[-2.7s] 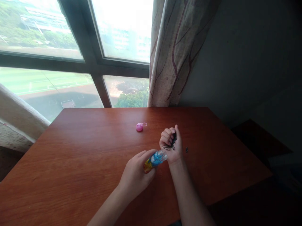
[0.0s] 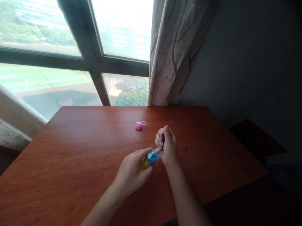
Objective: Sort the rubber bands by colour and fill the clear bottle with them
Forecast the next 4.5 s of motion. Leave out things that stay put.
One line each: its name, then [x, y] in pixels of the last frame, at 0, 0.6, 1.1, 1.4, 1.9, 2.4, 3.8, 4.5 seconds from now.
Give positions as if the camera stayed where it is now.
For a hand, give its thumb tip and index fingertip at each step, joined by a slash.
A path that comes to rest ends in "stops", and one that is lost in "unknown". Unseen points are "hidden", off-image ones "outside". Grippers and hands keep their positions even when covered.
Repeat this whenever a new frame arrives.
bunch of black rubber bands: [163, 141] [164, 139] [161, 141] [160, 142] [160, 144] [158, 142] [159, 143] [157, 149]
right hand: [166, 126]/[163, 136] [170, 127]/[165, 134] [166, 127]/[162, 135] [163, 127]/[160, 137] [165, 128]/[163, 141] [158, 134]/[156, 132] [165, 134]/[157, 129] [155, 146]/[157, 137]

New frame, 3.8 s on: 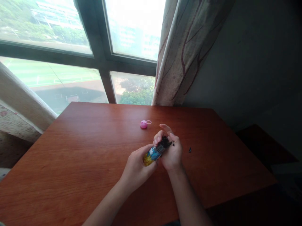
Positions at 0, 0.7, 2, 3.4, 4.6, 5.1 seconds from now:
bunch of black rubber bands: [165, 143] [162, 148] [165, 143] [164, 145] [181, 148] [181, 148]
single black rubber band: [190, 150] [190, 150] [190, 150] [190, 150] [190, 150] [187, 143]
right hand: [171, 133]/[163, 128] [161, 145]/[163, 136] [166, 136]/[165, 132] [168, 137]/[169, 134] [190, 147]/[192, 146] [189, 144]/[185, 144]

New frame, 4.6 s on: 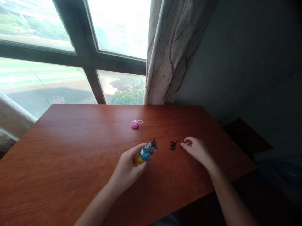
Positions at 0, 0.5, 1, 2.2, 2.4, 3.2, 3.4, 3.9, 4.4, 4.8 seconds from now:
bunch of black rubber bands: [173, 145] [173, 145] [173, 146] [172, 140] [165, 141] [158, 147] [156, 147] [158, 150] [157, 149] [156, 150]
single black rubber band: [181, 147] [178, 141] hidden hidden hidden hidden hidden hidden hidden hidden
right hand: [181, 144]/[183, 143] [181, 141]/[177, 141] [174, 151]/[170, 145] [170, 141]/[169, 139] [163, 143]/[162, 140] [158, 147]/[152, 151] [158, 148]/[151, 153] [161, 148]/[153, 151] [159, 148]/[159, 146] [158, 148]/[157, 147]

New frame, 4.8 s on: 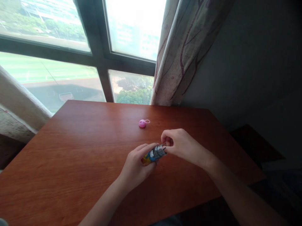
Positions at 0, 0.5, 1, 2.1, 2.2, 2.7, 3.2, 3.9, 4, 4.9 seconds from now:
clear bottle of coloured rubber bands: [152, 156] [149, 153] [149, 156] [148, 156] [147, 155] [146, 154] [146, 155] [142, 153] [142, 153] [145, 161]
pink bottle cap with loop: [143, 124] [143, 124] [143, 124] [143, 124] [143, 124] [143, 124] [143, 124] [142, 128] [147, 129] [155, 140]
bunch of black rubber bands: [163, 149] [158, 144] [154, 140] [152, 139] [152, 138] [151, 137] [151, 137] hidden hidden hidden
left hand: [156, 161]/[160, 146] [156, 157]/[156, 142] [155, 153]/[157, 140] [152, 153]/[155, 140] [152, 152]/[155, 140] [151, 152]/[154, 139] [151, 152]/[153, 139] [145, 142]/[150, 143] [145, 142]/[150, 143] [150, 150]/[155, 153]
right hand: [166, 147]/[165, 147] [164, 146]/[158, 146] [162, 142]/[154, 141] [159, 139]/[153, 138] [160, 138]/[154, 135] [158, 141]/[150, 137] [162, 137]/[153, 138] [141, 130]/[138, 126] [147, 127]/[143, 126] [158, 143]/[151, 135]

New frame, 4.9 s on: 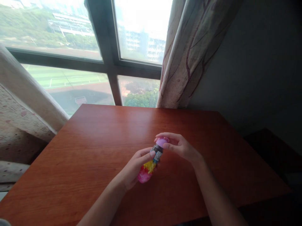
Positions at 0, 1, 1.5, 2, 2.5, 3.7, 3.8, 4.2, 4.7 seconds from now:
clear bottle of coloured rubber bands: [151, 163] [153, 157] [151, 156] [151, 155] [158, 150] [178, 141] stops
pink bottle cap with loop: [161, 143] [163, 147] [158, 139] [157, 139] [153, 133] [174, 129] stops
left hand: [156, 152]/[161, 156] [163, 159]/[164, 149] [160, 153]/[160, 147] [157, 151]/[158, 142] [157, 152]/[156, 138] [159, 154]/[159, 151] [159, 154]/[159, 151] [157, 152]/[156, 143] [147, 136]/[153, 141]
right hand: [164, 146]/[157, 137] [156, 139]/[157, 139] [157, 140]/[157, 136] [159, 135]/[157, 134] [156, 164]/[161, 147] [176, 148]/[184, 138] [176, 148]/[184, 138] [170, 149]/[169, 140] [143, 136]/[144, 149]

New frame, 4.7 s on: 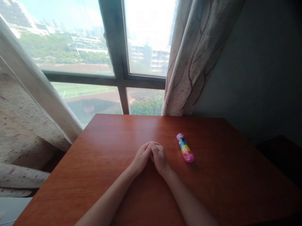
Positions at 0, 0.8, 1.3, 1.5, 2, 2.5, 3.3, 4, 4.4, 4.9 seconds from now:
left hand: [157, 143]/[162, 148] [156, 147]/[160, 154] [156, 147]/[158, 155] [155, 147]/[158, 155] [156, 147]/[158, 154] [155, 146]/[159, 154] [156, 147]/[159, 153] [155, 146]/[159, 153] [155, 146]/[159, 153] [156, 147]/[161, 149]
right hand: [152, 143]/[154, 156] [153, 147]/[152, 163] [152, 147]/[151, 162] [153, 147]/[151, 162] [153, 147]/[151, 162] [153, 146]/[151, 162] [152, 147]/[150, 163] [152, 147]/[150, 163] [152, 147]/[150, 163] [152, 146]/[152, 161]

